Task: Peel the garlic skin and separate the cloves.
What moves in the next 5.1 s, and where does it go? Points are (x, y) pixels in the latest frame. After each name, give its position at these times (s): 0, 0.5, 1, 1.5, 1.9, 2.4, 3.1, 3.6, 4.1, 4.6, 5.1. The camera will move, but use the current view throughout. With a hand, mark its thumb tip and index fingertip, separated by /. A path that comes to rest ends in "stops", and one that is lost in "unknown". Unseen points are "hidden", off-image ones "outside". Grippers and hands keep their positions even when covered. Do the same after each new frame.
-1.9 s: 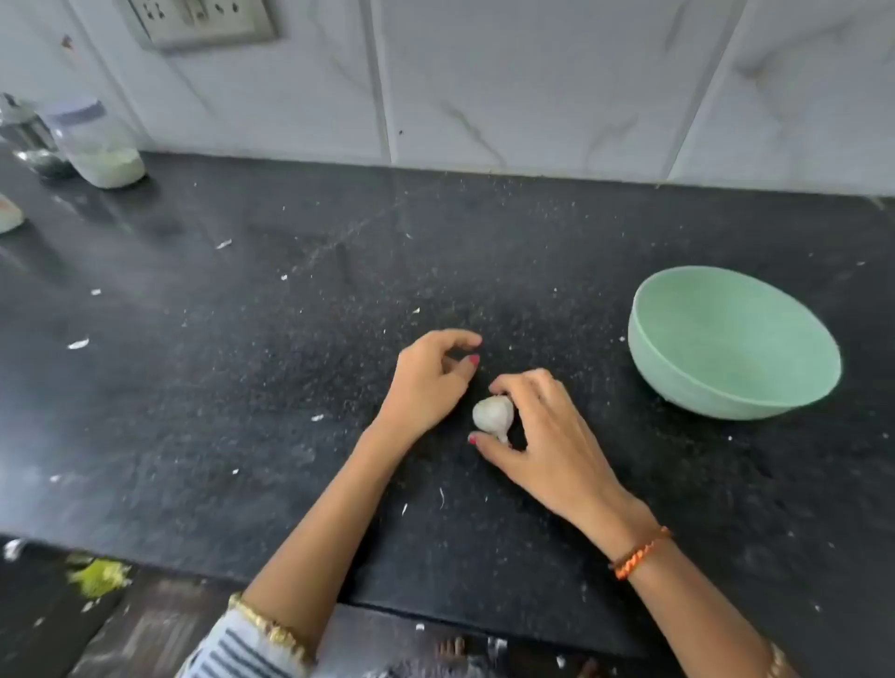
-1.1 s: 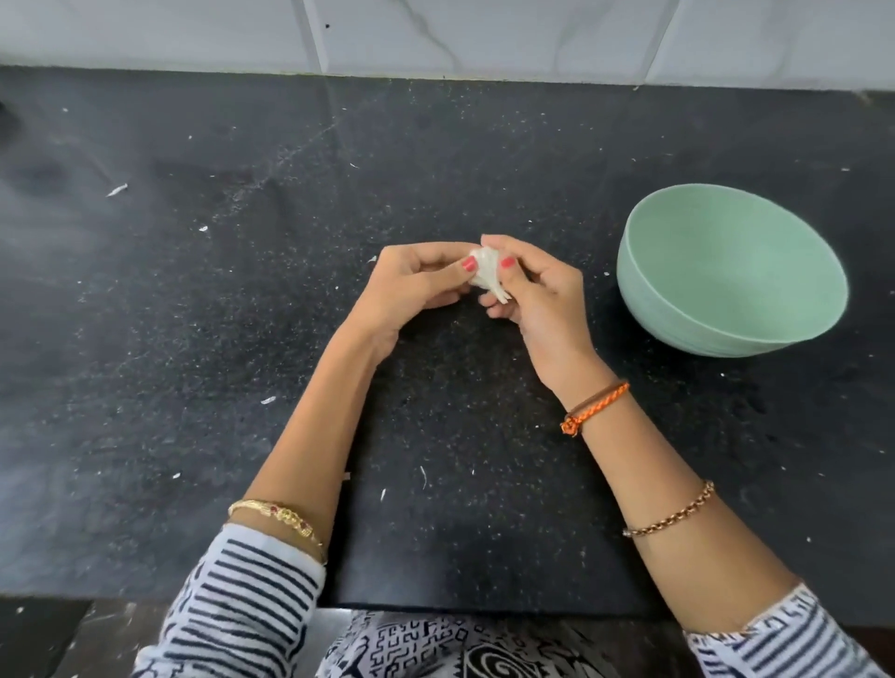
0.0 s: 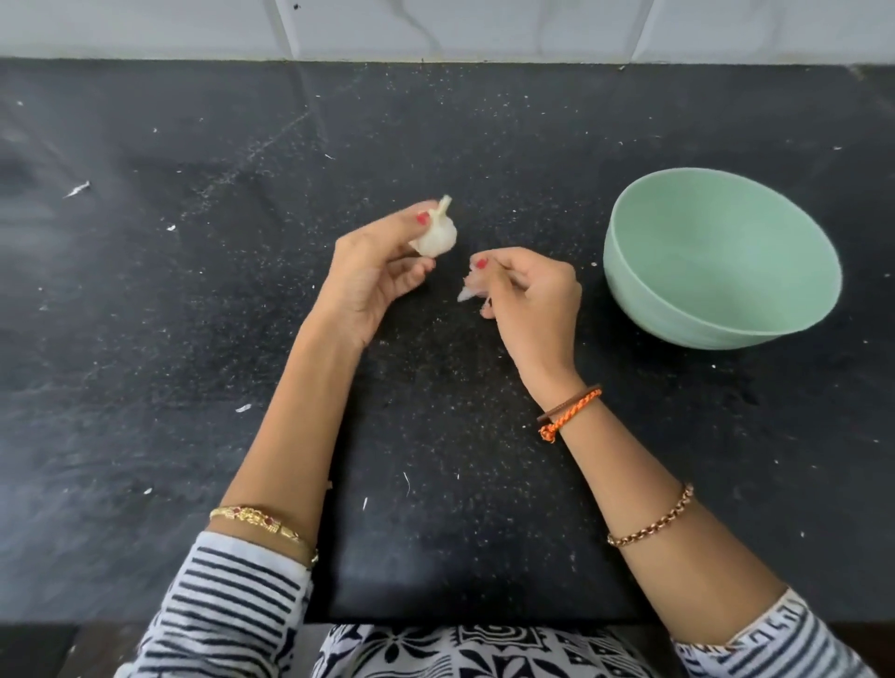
white garlic bulb: (435, 233) (477, 252) (478, 278) (471, 270) (475, 270) (481, 270) (494, 268) (488, 273) (490, 258) (482, 263) (487, 268)
scrap of papery garlic skin: (471, 287) (462, 326) stops
left hand: (424, 215)/(438, 208) (459, 252)/(475, 240) (471, 279)/(490, 244) (476, 274)/(494, 253) (488, 274)/(497, 263) (492, 275)/(508, 269) (484, 258)/(499, 233) (464, 247)/(505, 255) (474, 265)/(494, 243) (486, 272)/(480, 250) (483, 270)/(495, 258)
right hand: (488, 252)/(472, 257) (482, 256)/(485, 225) (492, 259)/(468, 246) (485, 248)/(480, 268) (488, 247)/(484, 272) (488, 246)/(487, 270) (494, 242)/(479, 237) (492, 256)/(472, 250) (511, 249)/(489, 242) (494, 249)/(477, 242) (488, 252)/(473, 237)

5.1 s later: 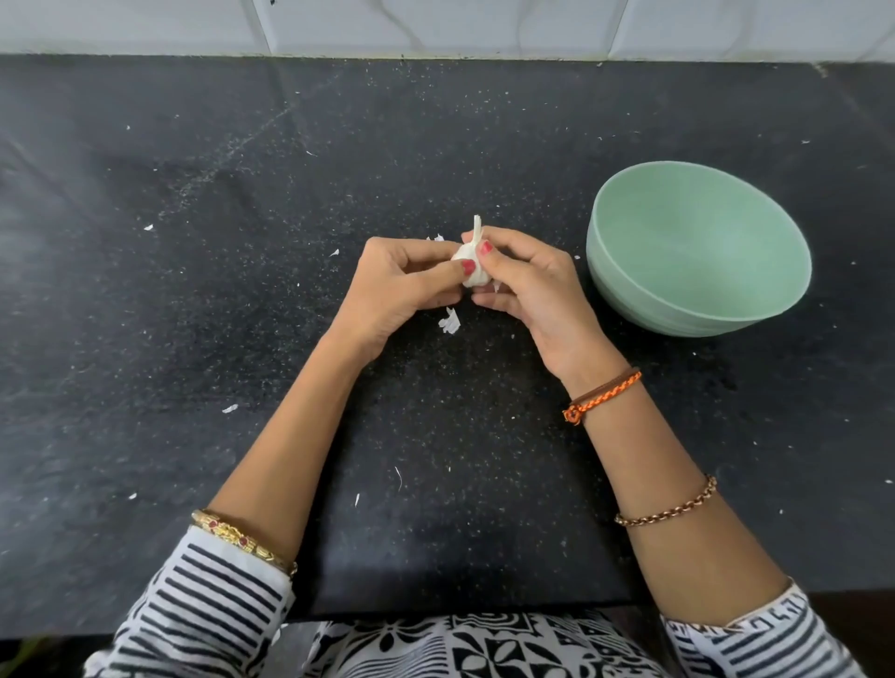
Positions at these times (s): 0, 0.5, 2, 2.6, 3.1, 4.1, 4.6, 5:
white garlic bulb: (473, 261) (474, 267) (487, 265) (467, 271) (455, 267) (455, 275) stops
left hand: (469, 264)/(480, 252) (465, 273)/(494, 261) (474, 249)/(499, 223) (441, 246)/(474, 249) (419, 245)/(463, 256) (440, 235)/(449, 225) (454, 238)/(469, 247) (453, 228)/(463, 247)
right hand: (473, 246)/(458, 231) (471, 241)/(452, 247) (478, 248)/(472, 237) (466, 258)/(457, 237) (454, 271)/(445, 251) (448, 260)/(452, 242) (471, 252)/(468, 225) (477, 244)/(464, 241)

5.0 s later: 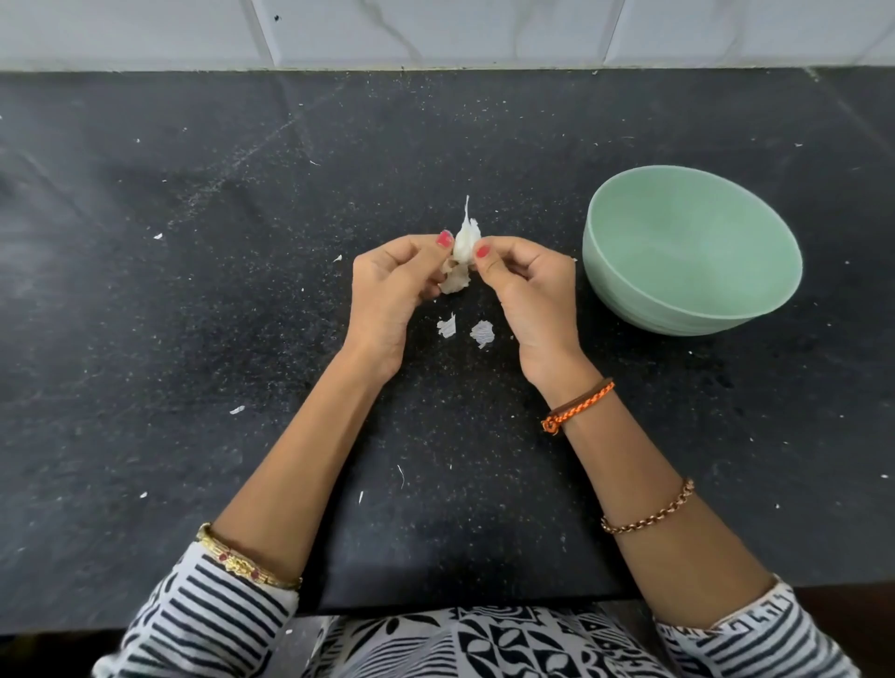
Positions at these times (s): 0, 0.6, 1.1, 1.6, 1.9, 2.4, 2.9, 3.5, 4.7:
garlic clove: hidden hidden hidden (481, 278) (494, 276) (498, 279) (502, 282) (507, 279) (458, 312)
long-tipped garlic clove: (467, 240) (459, 254) (458, 261) (441, 256) (446, 257) (454, 258) (488, 250) hidden (421, 315)
garlic clove: hidden hidden hidden hidden hidden hidden (426, 248) (445, 258) (398, 306)
left hand: (452, 232)/(462, 251) (448, 233)/(465, 259) (454, 256)/(469, 253) (436, 235)/(442, 256) (446, 235)/(453, 257) (450, 249)/(457, 254) (417, 226)/(419, 243) (441, 238)/(451, 256) (382, 228)/(414, 245)
right hand: (475, 248)/(463, 245) (465, 254)/(460, 242) (474, 252)/(458, 258) (475, 259)/(455, 261) (452, 259)/(444, 267) (469, 258)/(457, 281) (489, 248)/(474, 258) (460, 252)/(457, 258) (452, 308)/(421, 306)

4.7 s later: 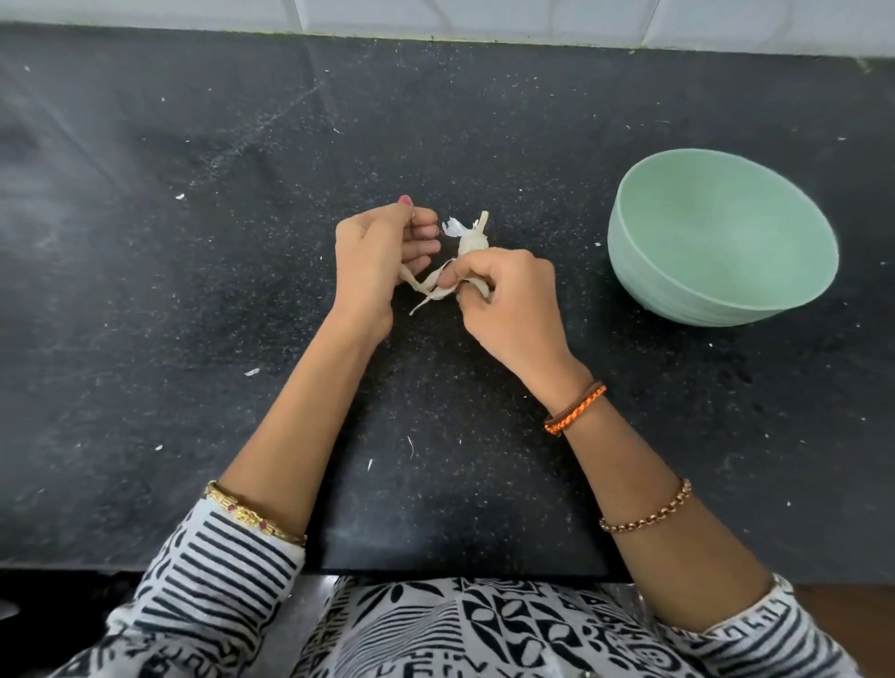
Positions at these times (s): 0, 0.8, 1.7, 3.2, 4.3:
white garlic bulb: (474, 242) (474, 242) (469, 251) (476, 244) (499, 246)
garlic clove: (478, 287) (483, 289) (421, 339) stops
long-tipped garlic clove: (439, 291) (441, 288) (441, 316) stops
left hand: (405, 199)/(437, 218) (420, 212)/(442, 226) (430, 219)/(444, 236) (494, 267)/(489, 235) (479, 247)/(486, 224)
right hand: (471, 286)/(440, 281) (451, 292)/(440, 279) (509, 255)/(474, 234) (492, 234)/(477, 228) (500, 234)/(499, 229)

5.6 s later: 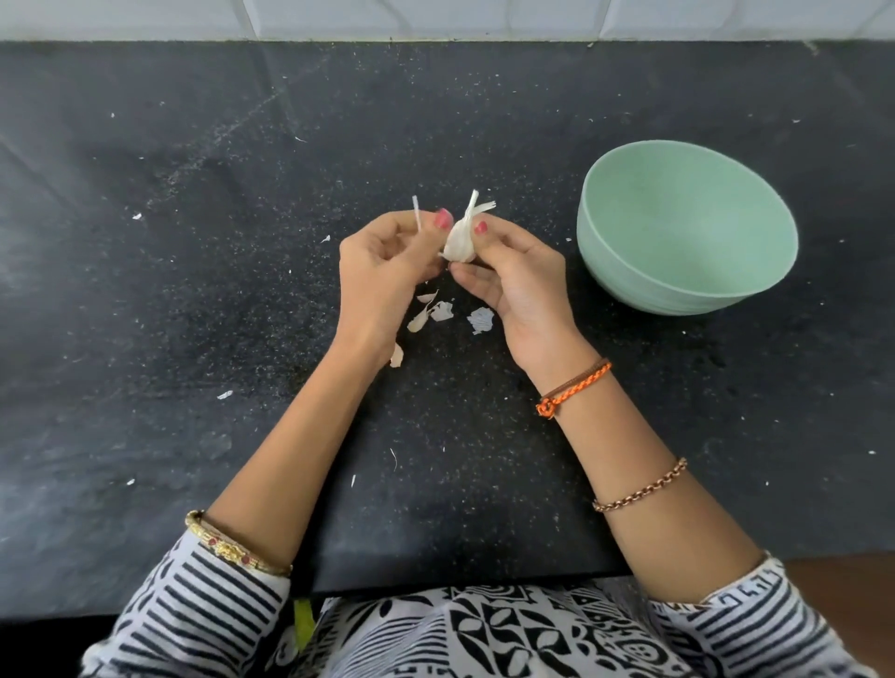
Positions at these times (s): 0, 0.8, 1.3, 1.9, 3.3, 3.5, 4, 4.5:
left hand: (444, 222)/(449, 230) (435, 236)/(454, 230) (460, 248)/(461, 236) (441, 230)/(453, 253) (408, 210)/(439, 232) (439, 212)/(449, 234) (456, 223)/(471, 237) (412, 214)/(427, 221)
right hand: (468, 227)/(458, 221) (464, 224)/(454, 215) (464, 221)/(450, 230) (462, 232)/(454, 223) (471, 212)/(457, 224) (474, 213)/(460, 217) (467, 227)/(463, 229) (478, 210)/(467, 216)

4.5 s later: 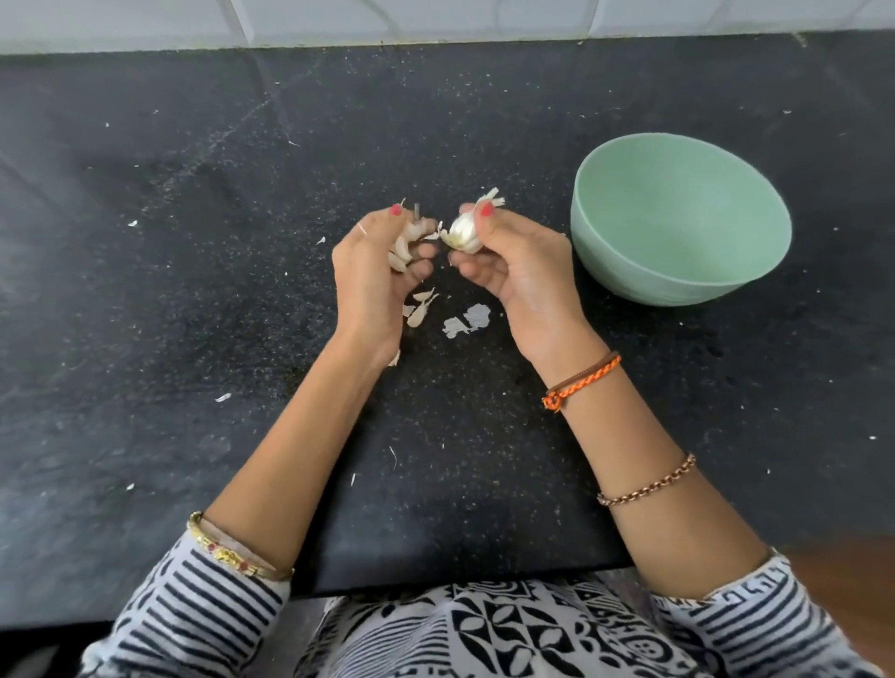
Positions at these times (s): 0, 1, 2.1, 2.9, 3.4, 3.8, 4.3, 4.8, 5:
white garlic bulb: (466, 231) (454, 241) (456, 230) (462, 249) (455, 254) (449, 243) (455, 257) (455, 262) (455, 255)
left hand: (405, 212)/(420, 218) (431, 222)/(456, 264) (434, 216)/(459, 198) (484, 268)/(474, 225) (475, 274)/(463, 223) (459, 260)/(447, 201) (475, 275)/(480, 223) (472, 272)/(483, 230) (472, 266)/(479, 213)
right hand: (471, 206)/(460, 212) (461, 230)/(467, 205) (466, 240)/(458, 211) (470, 255)/(457, 246) (454, 269)/(455, 258) (454, 250)/(449, 236) (457, 266)/(458, 256) stops

